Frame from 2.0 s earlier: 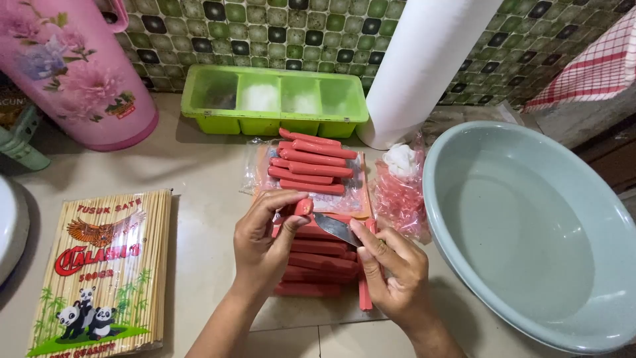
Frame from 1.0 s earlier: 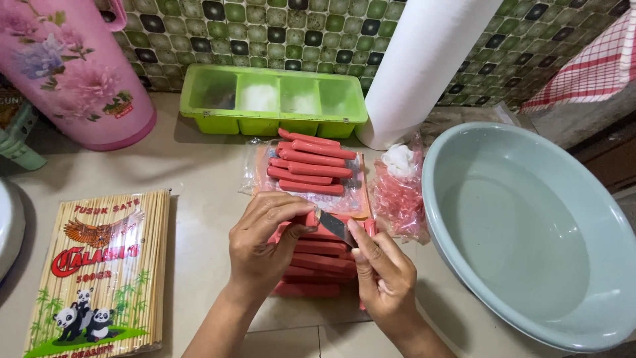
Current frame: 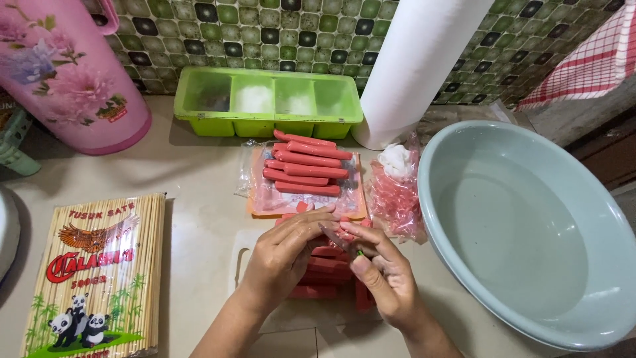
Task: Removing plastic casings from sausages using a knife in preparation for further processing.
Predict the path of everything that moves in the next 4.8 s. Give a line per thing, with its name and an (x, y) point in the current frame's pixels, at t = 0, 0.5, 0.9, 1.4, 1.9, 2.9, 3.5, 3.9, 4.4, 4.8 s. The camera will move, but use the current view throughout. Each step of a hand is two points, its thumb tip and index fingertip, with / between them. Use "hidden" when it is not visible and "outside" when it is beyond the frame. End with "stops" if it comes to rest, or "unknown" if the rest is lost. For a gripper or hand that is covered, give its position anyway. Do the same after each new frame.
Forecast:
small knife with green handle: (352, 249) (354, 230) (362, 218) (396, 213) (429, 206) hidden (391, 199) (362, 214) (337, 232) (340, 230)
red sausage: (318, 221) (323, 227) (327, 231) (287, 205) (268, 193) (265, 194) (272, 206) (293, 206) (286, 210) (288, 213)
strip of clear plastic casing: hidden hidden hidden (350, 201) (390, 184) hidden hidden hidden hidden hidden
left hand: (319, 234)/(331, 229) (329, 242)/(336, 225) (327, 239)/(333, 221) (265, 207)/(270, 194) (235, 198)/(235, 180) (234, 194)/(233, 176) (245, 192)/(244, 171) (288, 207)/(288, 183) (290, 211)/(295, 195) (291, 211)/(298, 201)
right hand: (356, 260)/(344, 228) (364, 243)/(349, 219) (372, 236)/(361, 213) (401, 220)/(392, 201) (437, 201)/(430, 186) (375, 223)/(410, 177) (389, 215)/(402, 183) (363, 227)/(358, 199) (349, 244)/(341, 217) (353, 242)/(346, 217)

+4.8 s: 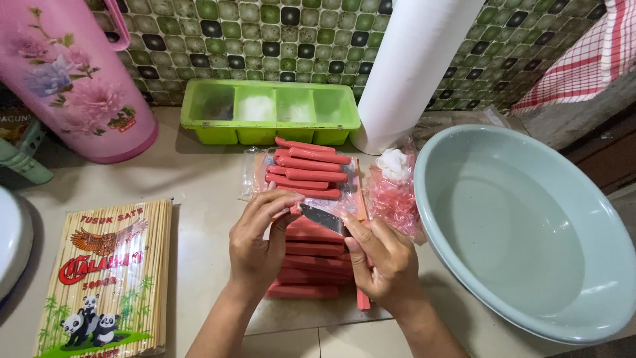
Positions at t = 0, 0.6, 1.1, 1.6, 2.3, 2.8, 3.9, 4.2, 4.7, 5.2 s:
small knife with green handle: (340, 228) (341, 229) (362, 220) (352, 238) (346, 222) (377, 214) (396, 195) hidden hidden hidden
red sausage: (290, 212) (294, 214) (324, 228) (325, 228) (334, 231) (283, 200) (263, 197) (257, 195) (252, 203) (256, 204)
left hand: (293, 211)/(299, 200) (290, 214)/(304, 200) (322, 229)/(340, 215) (317, 229)/(326, 207) (331, 240)/(329, 225) (265, 201)/(252, 191) (243, 195)/(231, 184) (238, 191)/(230, 177) (237, 195)/(243, 177) (239, 195)/(249, 175)
right hand: (353, 239)/(345, 216) (355, 240)/(344, 217) (372, 233)/(360, 207) (362, 241)/(341, 219) (359, 234)/(345, 213) (382, 214)/(373, 196) (374, 223)/(402, 200) (382, 224)/(407, 196) (377, 227)/(406, 200) (403, 244)/(410, 205)

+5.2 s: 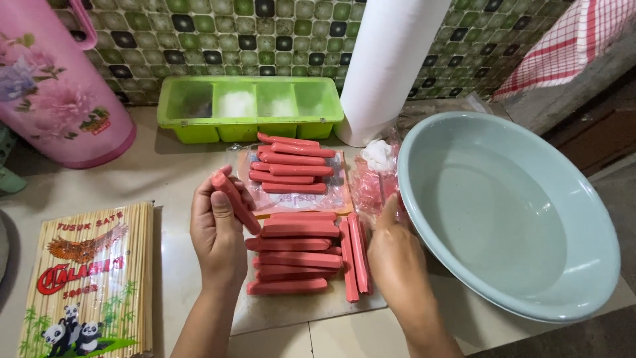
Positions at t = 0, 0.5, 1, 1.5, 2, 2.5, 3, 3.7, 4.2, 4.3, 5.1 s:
small knife with green handle: hidden (336, 220) (327, 229) (324, 225) (349, 205) (334, 234) (335, 230) (346, 219) (369, 201) (372, 199) (373, 193)
red sausage: (237, 202) (268, 201) (273, 204) (276, 206) (293, 219) (300, 219) (294, 212) (277, 208) (233, 186) stops
strip of clear plastic casing: hidden hidden hidden hidden hidden hidden hidden (313, 205) (320, 186) (324, 185) hidden
left hand: (218, 194)/(229, 172) (270, 212)/(267, 188) (275, 207)/(274, 192) (277, 208)/(279, 194) (306, 228)/(319, 217) (294, 224)/(305, 207) (292, 223)/(308, 209) (277, 212)/(270, 199) (196, 191)/(192, 177) (195, 190)/(191, 178) (200, 190)/(196, 176)
right hand: (390, 235)/(396, 195) (344, 238)/(340, 202) (337, 240)/(332, 213) (334, 238)/(331, 213) (355, 226)/(358, 198) (339, 238)/(321, 213) (344, 235)/(324, 215) (350, 219)/(343, 201) (374, 199)/(374, 191) (376, 197)/(374, 190) (371, 214)/(378, 188)

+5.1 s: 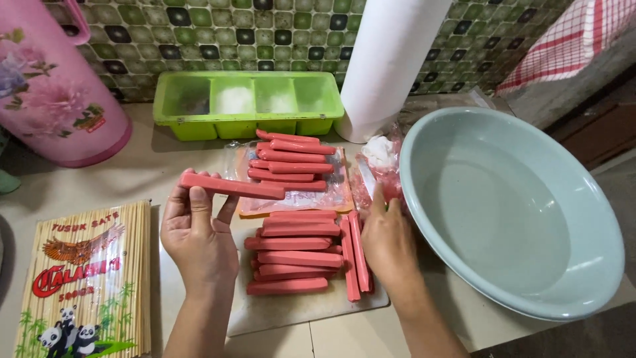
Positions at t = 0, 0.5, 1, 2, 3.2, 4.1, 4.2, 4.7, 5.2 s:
small knife with green handle: (374, 191) (356, 210) (326, 243) (337, 226) (391, 197) (380, 192) (377, 191) hidden hidden
red sausage: (233, 186) (232, 192) (287, 212) (306, 223) (239, 195) (305, 223) (315, 223) (308, 220) (310, 228)
left hand: (197, 190)/(192, 176) (199, 190)/(196, 170) (294, 222)/(289, 187) (306, 226)/(305, 209) (197, 194)/(206, 180) (293, 226)/(304, 209) (317, 233)/(328, 219) (327, 245)/(326, 220) (301, 231)/(310, 210)
right hand: (372, 212)/(379, 186) (368, 210)/(378, 179) (337, 256)/(329, 207) (346, 239)/(329, 210) (396, 201)/(389, 194) (374, 207)/(394, 189) (373, 209)/(396, 191) (369, 203)/(376, 176) (374, 217)/(374, 178)

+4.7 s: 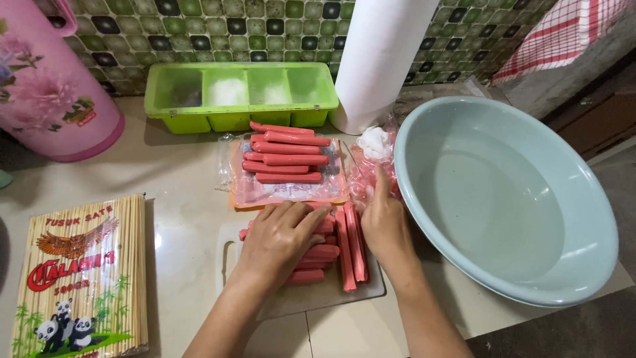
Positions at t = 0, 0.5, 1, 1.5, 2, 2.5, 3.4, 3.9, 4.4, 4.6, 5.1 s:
small knife with green handle: hidden hidden hidden (349, 194) (323, 208) (320, 206) (334, 196) (325, 205) (324, 206) (322, 207) (348, 189)
red sausage: (295, 159) (295, 159) (295, 160) (258, 164) (277, 187) (271, 183) (287, 199) (270, 185) (260, 185) (258, 185) (291, 201)
left hand: (324, 236)/(322, 211) (297, 223)/(306, 201) (271, 173)/(268, 157) (260, 159)/(254, 147) (290, 192)/(286, 172) (277, 186)/(280, 173) (319, 209)/(322, 195) (277, 190)/(289, 178) (286, 195)/(295, 183) (285, 195)/(293, 181) (325, 213)/(328, 198)
right hand: (365, 194)/(372, 167) (371, 208)/(370, 169) (366, 206)/(369, 171) (353, 202)/(353, 166) (341, 223)/(330, 200) (336, 219)/(324, 197) (344, 215)/(339, 187) (341, 215)/(333, 196) (339, 217)/(330, 194) (336, 221)/(329, 197) (353, 206)/(353, 181)

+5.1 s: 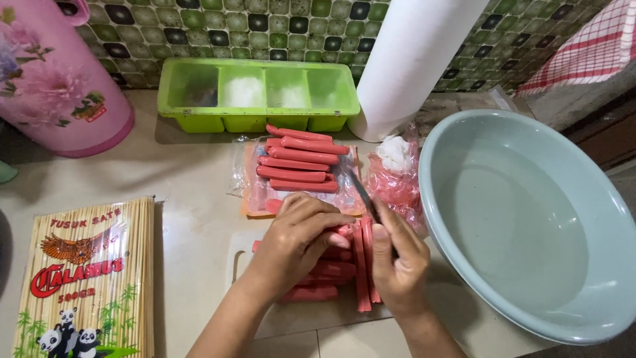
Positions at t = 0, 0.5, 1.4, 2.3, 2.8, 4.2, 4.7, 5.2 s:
small knife with green handle: (373, 211) (359, 236) (363, 227) (359, 225) (362, 222) (349, 229) (349, 228) (370, 230)
red sausage: (310, 219) (309, 218) (316, 216) (321, 218) (308, 211) (257, 198) (263, 203) (318, 221)
left hand: (347, 236)/(351, 220) (334, 230)/(343, 209) (324, 212)/(335, 209) (321, 215)/(332, 212) (319, 217)/(318, 205) (290, 185)/(290, 195) (310, 200)/(303, 204) (329, 221)/(340, 208)
right hand: (377, 230)/(378, 202) (368, 244)/(350, 214) (374, 239)/(355, 207) (367, 233)/(359, 215) (371, 236)/(359, 205) (358, 241)/(352, 222) (358, 241)/(355, 218) (379, 235)/(365, 218)

